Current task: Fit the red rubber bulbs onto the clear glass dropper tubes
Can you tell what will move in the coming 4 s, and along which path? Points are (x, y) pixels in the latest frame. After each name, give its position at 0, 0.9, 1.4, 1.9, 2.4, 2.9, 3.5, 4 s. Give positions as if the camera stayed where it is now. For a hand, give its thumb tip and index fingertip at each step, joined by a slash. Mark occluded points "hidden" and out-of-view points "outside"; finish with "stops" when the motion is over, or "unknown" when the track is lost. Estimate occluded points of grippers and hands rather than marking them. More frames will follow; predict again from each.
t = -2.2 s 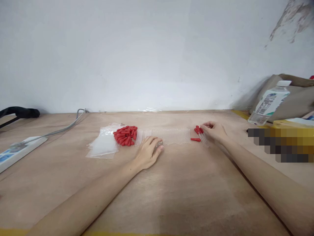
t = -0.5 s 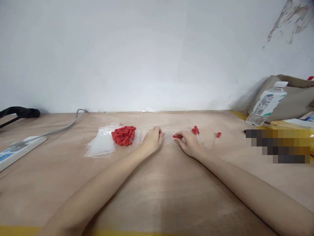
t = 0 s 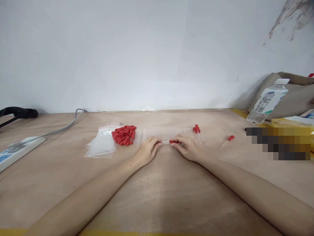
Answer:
glass dropper with red bulb: (227, 142) (227, 142) (227, 142) (227, 142) (227, 142) (227, 142) (246, 155) (255, 160)
red rubber bulb: (174, 142) (174, 146) (175, 143) (175, 145) (174, 146) (181, 130) (200, 126) (203, 127)
clear glass dropper tube: (163, 142) (165, 146) (166, 144) (165, 146) (164, 146) (168, 137) (204, 137) (206, 138)
left hand: (161, 143)/(162, 144) (163, 147)/(165, 149) (163, 147)/(166, 145) (162, 147)/(165, 146) (162, 148)/(166, 146) (163, 146)/(165, 136) (163, 145)/(165, 141) (164, 146)/(165, 143)
right hand: (173, 143)/(170, 144) (174, 147)/(169, 147) (174, 145)/(171, 144) (174, 147)/(171, 147) (172, 147)/(169, 148) (178, 130)/(177, 125) (199, 124)/(199, 126) (225, 133)/(226, 135)

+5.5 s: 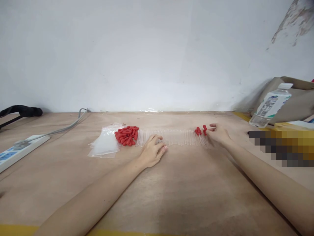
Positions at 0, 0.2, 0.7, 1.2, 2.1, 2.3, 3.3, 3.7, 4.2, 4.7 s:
glass dropper with red bulb: (212, 132) (210, 134) (206, 135) (205, 133) (206, 134) (205, 134) hidden hidden (208, 136) (208, 136)
red rubber bulb: hidden hidden hidden hidden hidden hidden hidden (133, 131) (162, 139) (164, 144)
clear glass dropper tube: hidden hidden hidden hidden hidden hidden (191, 136) (186, 135) (174, 142) (173, 144)
left hand: (166, 148)/(166, 148) (166, 147)/(166, 148) (166, 148)/(166, 149) (166, 148)/(166, 149) (166, 148)/(166, 149) (166, 148)/(167, 147) (139, 134)/(134, 134) (138, 133)/(135, 137) (160, 140)/(160, 140) (164, 147)/(166, 143)
right hand: (206, 132)/(209, 126) (203, 133)/(207, 129) (206, 135)/(206, 129) (197, 135)/(203, 138) (203, 132)/(207, 134) (204, 130)/(207, 133) (194, 135)/(197, 143) (186, 136)/(187, 136) (184, 145)/(178, 144) (180, 147)/(177, 147)

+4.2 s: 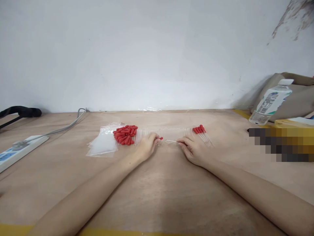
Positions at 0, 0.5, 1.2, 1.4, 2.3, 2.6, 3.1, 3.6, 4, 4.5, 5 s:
red rubber bulb: (160, 138) (162, 143) (164, 151) (163, 150) (162, 154) (162, 153) (198, 119) (199, 126) stops
clear glass dropper tube: (173, 141) (172, 143) (173, 150) (173, 149) (172, 154) (171, 152) (205, 124) hidden hidden hidden (204, 136)
clear glass dropper tube: hidden hidden hidden hidden hidden hidden hidden hidden hidden (190, 135) (175, 139)
left hand: (158, 139)/(159, 139) (162, 146)/(165, 142) (166, 152)/(167, 154) (165, 152)/(167, 152) (167, 156)/(168, 153) (167, 156)/(168, 153) (164, 151)/(167, 144) (164, 151)/(167, 146) (164, 150)/(165, 147) (131, 127)/(129, 126) (130, 127)/(129, 128)
right hand: (182, 144)/(176, 143) (179, 146)/(176, 145) (177, 149)/(174, 151) (178, 148)/(175, 149) (172, 152)/(177, 160) (172, 152)/(174, 159) (205, 125)/(204, 128) (203, 132)/(204, 131) (195, 134)/(196, 140) (191, 134)/(192, 135) (182, 141)/(179, 139)

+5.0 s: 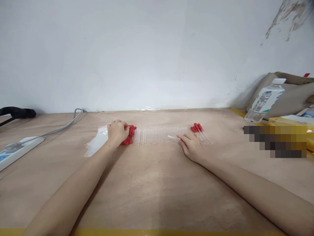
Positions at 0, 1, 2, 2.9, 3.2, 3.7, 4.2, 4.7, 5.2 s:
red rubber bulb: (126, 127) (158, 145) (163, 148) (161, 148) (160, 149) (159, 149) (192, 123) (193, 126) (192, 126)
clear glass dropper tube: (174, 138) (174, 142) (171, 148) (171, 148) (170, 149) (169, 149) (197, 130) (197, 133) (197, 134)
left hand: (128, 127)/(128, 128) (160, 147)/(161, 146) (164, 149)/(166, 151) (165, 151)/(166, 149) (166, 151)/(166, 150) (166, 152)/(166, 150) (164, 150)/(156, 155) (164, 153)/(153, 154) (164, 152)/(158, 153)
right hand: (180, 140)/(177, 138) (178, 143)/(175, 141) (175, 149)/(169, 149) (177, 148)/(175, 151) (173, 148)/(172, 152) (171, 149)/(173, 154) (194, 129)/(198, 136) (196, 132)/(200, 137) (189, 133)/(193, 139)

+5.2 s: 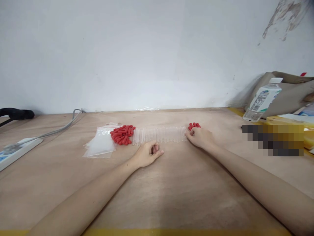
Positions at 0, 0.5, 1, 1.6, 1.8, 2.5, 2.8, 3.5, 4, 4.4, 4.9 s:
red rubber bulb: hidden (126, 129) (121, 130) (159, 142) (160, 144) (161, 150) (161, 152) (159, 149) (159, 149) (182, 122) (194, 124)
clear glass dropper tube: hidden (186, 131) (169, 139) (169, 141) (169, 143) (170, 149) (170, 151) (168, 148) (168, 150) (189, 130) (199, 131)
left hand: (163, 152)/(157, 153) (131, 130)/(128, 129) (125, 132)/(124, 132) (160, 143)/(161, 137) (162, 147)/(163, 146) (164, 151)/(165, 153) (165, 154)/(167, 153) (164, 151)/(164, 150) (164, 152)/(166, 149) (161, 149)/(162, 143) (162, 150)/(162, 146)
right hand: (187, 133)/(192, 139) (187, 134)/(188, 130) (177, 143)/(174, 143) (178, 144)/(172, 141) (177, 145)/(172, 143) (175, 150)/(169, 150) (176, 151)/(172, 152) (171, 147)/(172, 151) (171, 151)/(172, 153) (188, 131)/(191, 136) (195, 129)/(200, 136)

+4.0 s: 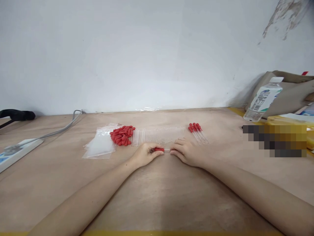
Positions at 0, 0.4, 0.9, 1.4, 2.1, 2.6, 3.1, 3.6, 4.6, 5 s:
red rubber bulb: (159, 149) (182, 123) (194, 124) stops
clear glass dropper tube: (168, 150) (188, 130) (199, 131) (198, 131) hidden hidden hidden (199, 134) stops
red rubber bulb: hidden hidden hidden hidden hidden hidden (122, 130) (161, 151) stops
clear glass dropper tube: hidden hidden hidden hidden (182, 135) (181, 135) (178, 134) (174, 143) (171, 148) (171, 149)
left hand: (164, 152)/(165, 149) (161, 149)/(161, 143) (161, 150)/(162, 147) (161, 150)/(162, 147) (161, 151)/(163, 149) (131, 139)/(123, 137) (123, 135)/(123, 130) (162, 152)/(163, 147) (165, 150)/(166, 151) (165, 152)/(166, 153)
right hand: (171, 152)/(171, 153) (188, 131)/(191, 136) (195, 130)/(200, 136) (194, 131)/(200, 136) (186, 134)/(186, 134) (182, 136)/(182, 137) (182, 141)/(179, 137) (180, 144)/(178, 145) (176, 149)/(173, 151) (176, 149)/(172, 149)

